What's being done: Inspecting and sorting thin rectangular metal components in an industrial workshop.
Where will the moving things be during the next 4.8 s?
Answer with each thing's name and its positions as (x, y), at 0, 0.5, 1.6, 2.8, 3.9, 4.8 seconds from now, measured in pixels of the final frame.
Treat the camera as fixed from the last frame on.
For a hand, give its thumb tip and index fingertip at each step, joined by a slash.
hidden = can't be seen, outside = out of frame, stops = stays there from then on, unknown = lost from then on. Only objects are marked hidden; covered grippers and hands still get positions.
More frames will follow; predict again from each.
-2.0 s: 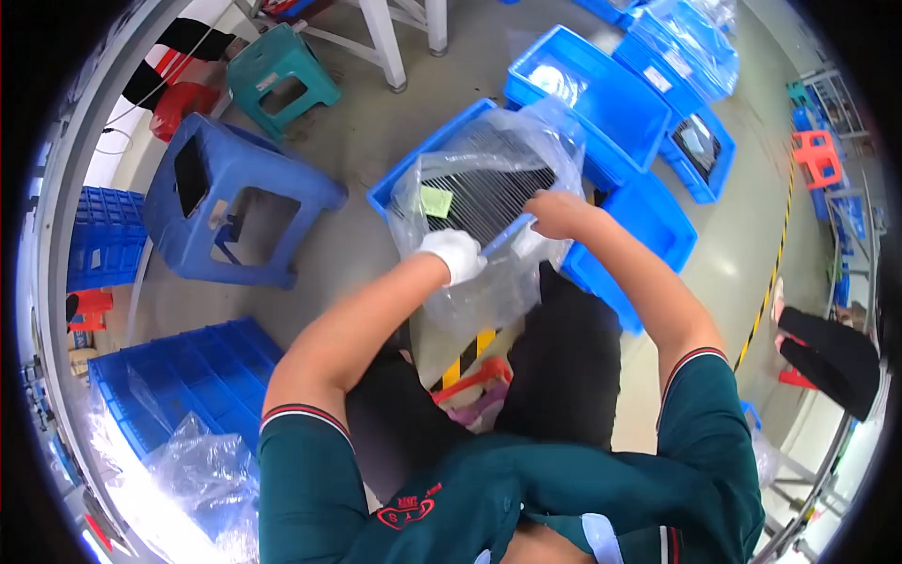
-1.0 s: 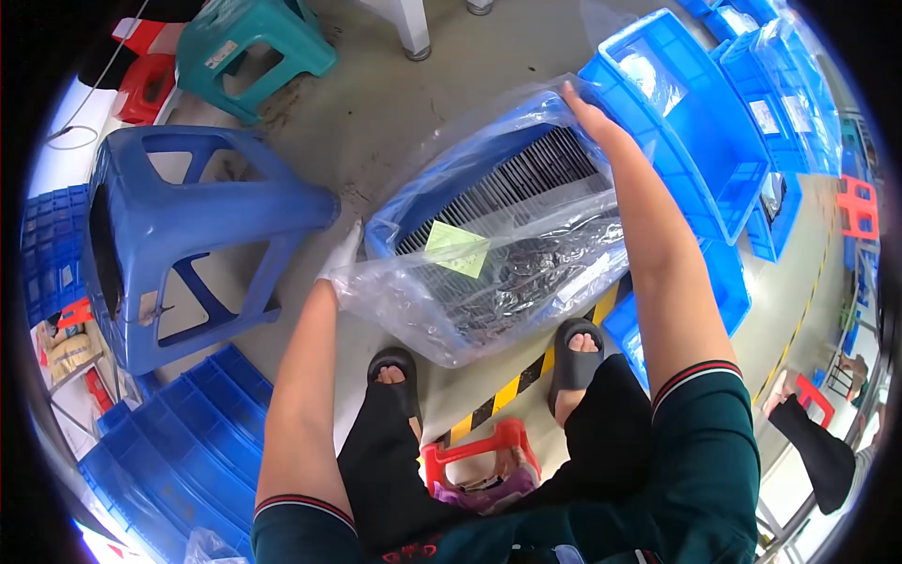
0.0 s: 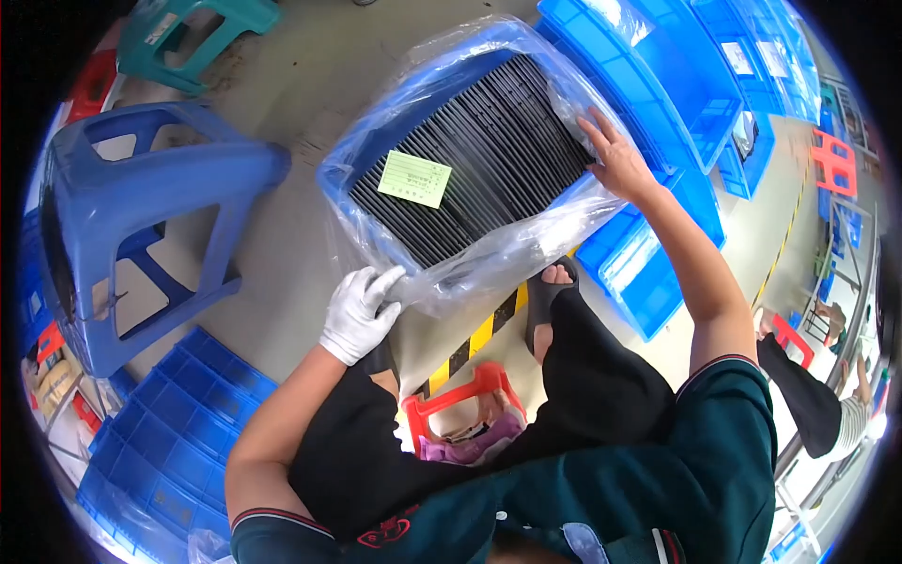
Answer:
left hand: (395, 304)/(401, 272) (431, 350)/(445, 332) (406, 292)/(402, 288) (321, 168)/(328, 172) (352, 244)/(346, 251) (460, 473)/(441, 452)
right hand: (594, 164)/(581, 118) (603, 165)/(611, 134) (612, 113)/(612, 111) (496, 25)/(509, 18) (582, 117)/(596, 107) (618, 203)/(628, 189)

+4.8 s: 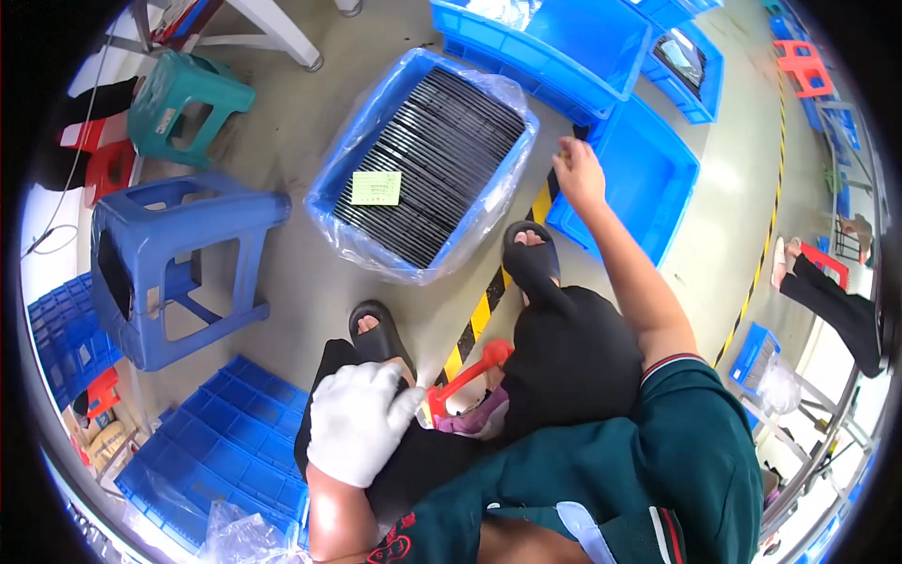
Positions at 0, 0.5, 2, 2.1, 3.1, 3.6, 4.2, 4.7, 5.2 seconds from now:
clear plastic liner bag: (421, 172) (421, 172) (421, 172) (421, 172) (421, 172) (421, 172) (421, 172) (421, 172) (440, 164)
empty shallow blue bin: (630, 183) (628, 186) (693, 252) (685, 260) (719, 211) (644, 215) (627, 199) (619, 199) (619, 199)
left hand: (418, 396)/(399, 377) (413, 375)/(398, 362) (492, 325)/(468, 300) (492, 324)/(468, 300) (486, 327)/(466, 298) (472, 335)/(452, 308) (474, 339)/(450, 312) (378, 284)/(377, 291) (346, 249)/(363, 257)
right hand: (556, 158)/(562, 143) (589, 261)/(591, 249) (732, 313)/(719, 284) (724, 315)/(711, 286) (781, 260)/(760, 247) (600, 270)/(619, 262) (588, 258)/(597, 252) (575, 220)/(582, 218) (502, 76)/(519, 89)

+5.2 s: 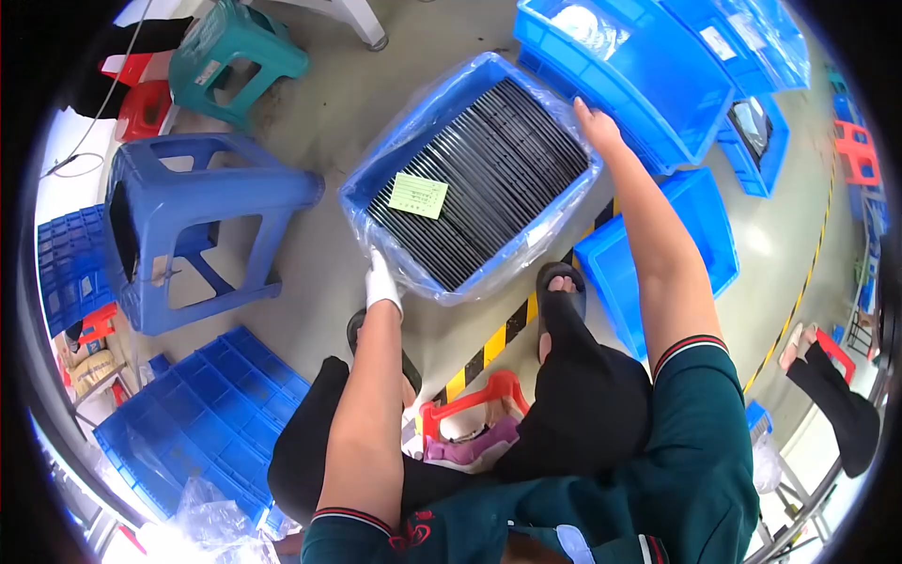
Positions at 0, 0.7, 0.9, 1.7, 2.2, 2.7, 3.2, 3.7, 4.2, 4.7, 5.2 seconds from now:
blue bin of thin black plates: (472, 179) (452, 184) (457, 184) (411, 229) (406, 228) stops
clear plastic liner bag: (472, 183) (453, 187) (458, 188) (411, 230) (406, 230) (398, 227) stops
empty shallow blue bin: (662, 257) (662, 257) (662, 257) (662, 257) (662, 257) (662, 257) (646, 247) (588, 190) (555, 168) (550, 176) (550, 176)
left hand: (357, 253)/(373, 263) (357, 240)/(381, 228) (354, 231)/(376, 221) (317, 152)/(308, 160) (305, 165)/(300, 166) (299, 215)/(291, 203) (360, 479)/(358, 441) (377, 456)/(369, 423) (366, 483)/(346, 429) (343, 272)/(350, 274) (348, 259)/(344, 254)
right hand: (555, 102)/(568, 118) (547, 100)/(562, 106) (559, 113)/(575, 123) (479, 310)/(470, 322) (479, 313)/(474, 321) (565, 281)/(570, 268) (595, 313)/(608, 312) (546, 142)/(559, 162) (469, 79)/(483, 106) (472, 279)/(485, 283) (492, 271)/(501, 277)

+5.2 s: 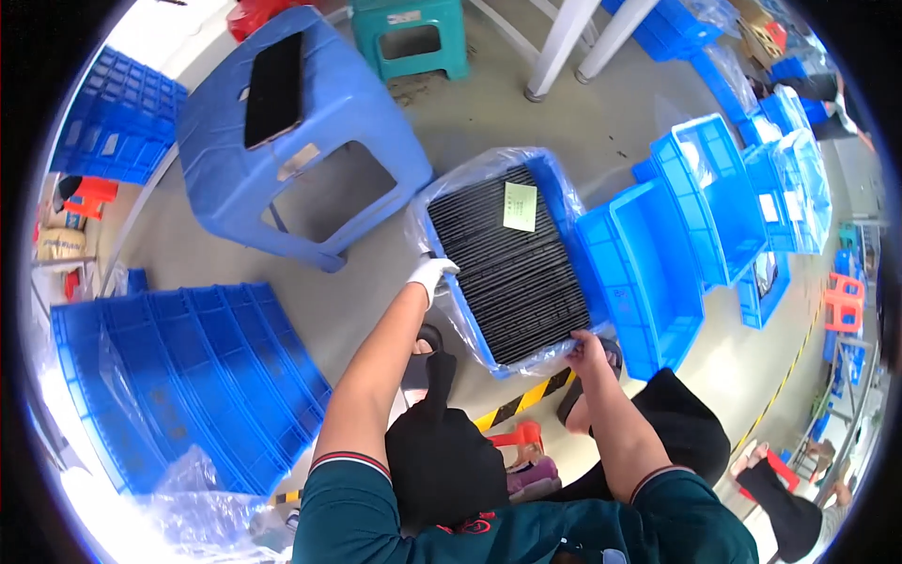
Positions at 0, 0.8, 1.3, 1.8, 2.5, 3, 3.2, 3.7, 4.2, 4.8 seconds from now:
empty shallow blue bin: (641, 275) (641, 275) (641, 275) (641, 275) (633, 273) (658, 288) (645, 278) (638, 256) stops
left hand: (450, 266)/(442, 259) (458, 267)/(445, 253) (394, 288)/(388, 285) (359, 353)/(362, 330) (531, 404)/(538, 386) (525, 421)/(528, 399) (529, 424)/(531, 400) (539, 409)/(535, 384) (438, 281)/(424, 280) (471, 159)/(458, 159)
right hand: (566, 329)/(572, 336) (565, 333)/(567, 345) (677, 288)/(686, 283) (720, 263)/(712, 271) (649, 348)/(647, 343) (674, 367)/(679, 365) (661, 360)/(666, 355) (652, 341)/(654, 339) (617, 325)/(613, 325) (572, 330)/(570, 340)

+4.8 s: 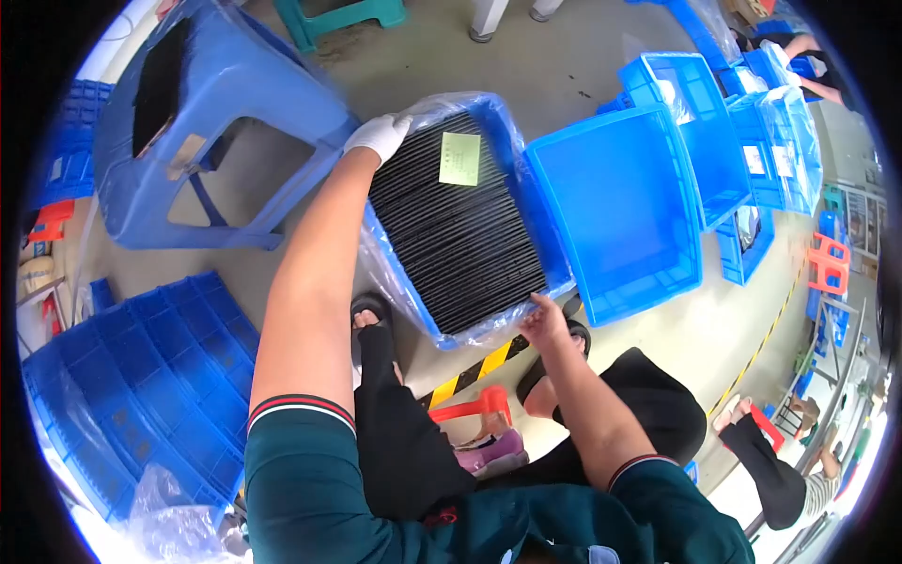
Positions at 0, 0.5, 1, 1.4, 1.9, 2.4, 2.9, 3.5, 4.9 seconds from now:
blue bin of thin black plates: (462, 219) (478, 221) (464, 239) (463, 245) (465, 247) (452, 251) (480, 246) stops
clear plastic liner bag: (459, 221) (475, 223) (464, 241) (463, 248) (464, 249) (455, 252) (487, 254) (487, 254) hidden
left hand: (421, 111)/(409, 112) (422, 113)/(407, 126) (385, 143)/(375, 159) (389, 142)/(378, 156) unknown
right hand: (543, 290)/(542, 301) (558, 288)/(532, 287) (551, 294)/(524, 302) (554, 305)/(557, 323) (573, 305)/(570, 318) (642, 330)/(647, 316) (623, 439)/(624, 434) outside outside

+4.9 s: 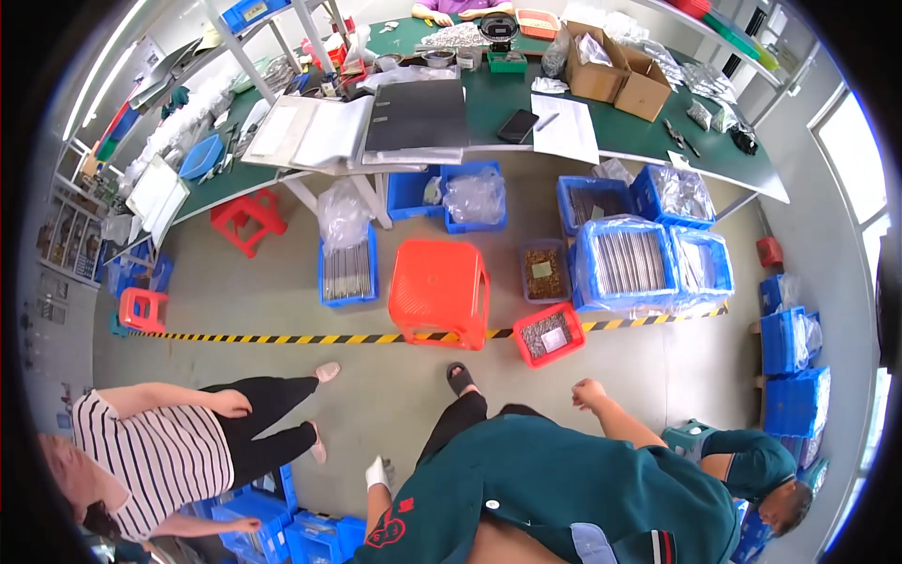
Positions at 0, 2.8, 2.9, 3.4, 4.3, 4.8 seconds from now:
clear round container of small parts: hidden (472, 66) (460, 71) (443, 84) (516, 84) (510, 81)
left hand: (381, 451)/(391, 456) (427, 87)/(433, 101) (422, 68)/(439, 79) (427, 81)/(423, 80) (400, 246)/(407, 252) (496, 432)/(512, 432)
right hand: (574, 392)/(573, 393) (498, 63)/(485, 69) (487, 64)/(472, 74) (467, 77)/(454, 90) (532, 85)/(529, 88) (514, 81)/(514, 86)

